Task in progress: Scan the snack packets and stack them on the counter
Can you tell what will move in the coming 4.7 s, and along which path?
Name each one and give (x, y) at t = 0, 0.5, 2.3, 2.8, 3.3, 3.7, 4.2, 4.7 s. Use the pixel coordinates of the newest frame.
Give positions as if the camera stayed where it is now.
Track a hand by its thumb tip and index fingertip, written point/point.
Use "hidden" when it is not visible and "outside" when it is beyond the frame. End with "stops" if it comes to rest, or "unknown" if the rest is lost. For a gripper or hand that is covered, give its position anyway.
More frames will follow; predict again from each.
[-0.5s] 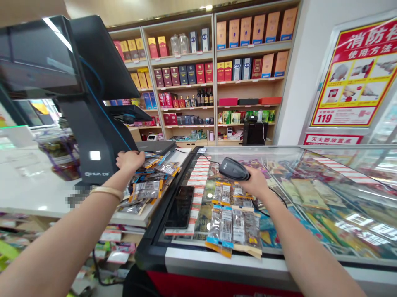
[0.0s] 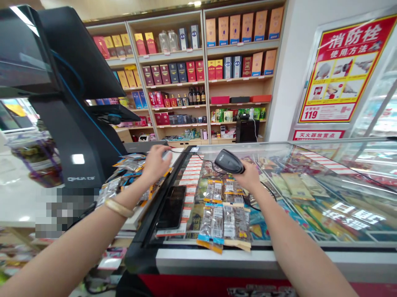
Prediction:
black barcode scanner: (229, 162) (232, 159) (222, 173) (223, 173) (225, 169) stops
orange-edged snack packet: (214, 190) (221, 186) (90, 168) (101, 160) (171, 176) (190, 182) (177, 180) (177, 180)
orange-edged snack packet: hidden hidden (214, 192) (214, 192) (214, 192) (214, 192) (215, 189) (200, 168)
left hand: (171, 155)/(172, 154) (238, 189)/(231, 187) (76, 177)/(72, 173) (90, 174)/(94, 167) unknown
right hand: (232, 171)/(231, 168) (234, 169)/(234, 165) (228, 181)/(225, 177) (229, 181)/(225, 176) (229, 178)/(227, 172) stops

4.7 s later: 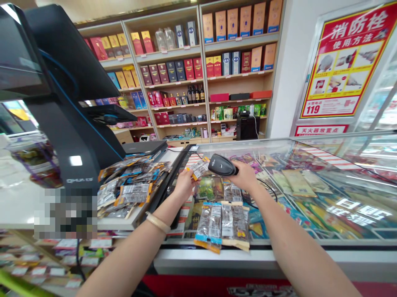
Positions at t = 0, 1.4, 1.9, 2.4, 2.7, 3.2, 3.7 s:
orange-edged snack packet: (197, 167) (141, 197) stops
blue-edged snack packet: (232, 191) (232, 191) (232, 191) (195, 163) (196, 162) (186, 169) (177, 177)
left hand: (195, 170)/(198, 171) (230, 195)/(233, 192) (227, 194)/(232, 198) (199, 172)/(197, 170) (199, 172)/(198, 169) (180, 172)/(178, 165) (229, 268)/(252, 229)

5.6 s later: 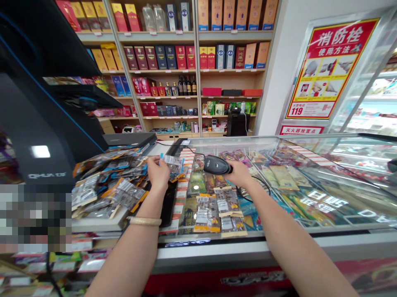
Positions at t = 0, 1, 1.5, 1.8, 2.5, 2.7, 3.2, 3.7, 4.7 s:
wide blue-edged snack packet: (172, 163) (161, 172) (161, 172) (161, 172) (161, 172) (161, 172) (161, 172) (161, 172) hidden
orange-edged snack packet: (207, 210) (201, 195) (195, 162) (194, 161) (180, 174) (180, 174) hidden hidden hidden
cream-edged snack packet: (207, 228) (207, 228) (207, 228) (207, 228) (207, 228) (207, 228) (203, 188) (191, 165) (149, 162)
left hand: (163, 160)/(161, 159) (197, 181)/(194, 183) (189, 163)/(186, 164) (187, 162)/(184, 164) (174, 156)/(173, 156) (207, 198)/(202, 192) (203, 190)/(198, 178) (197, 170)/(193, 167) (164, 161)/(143, 153)

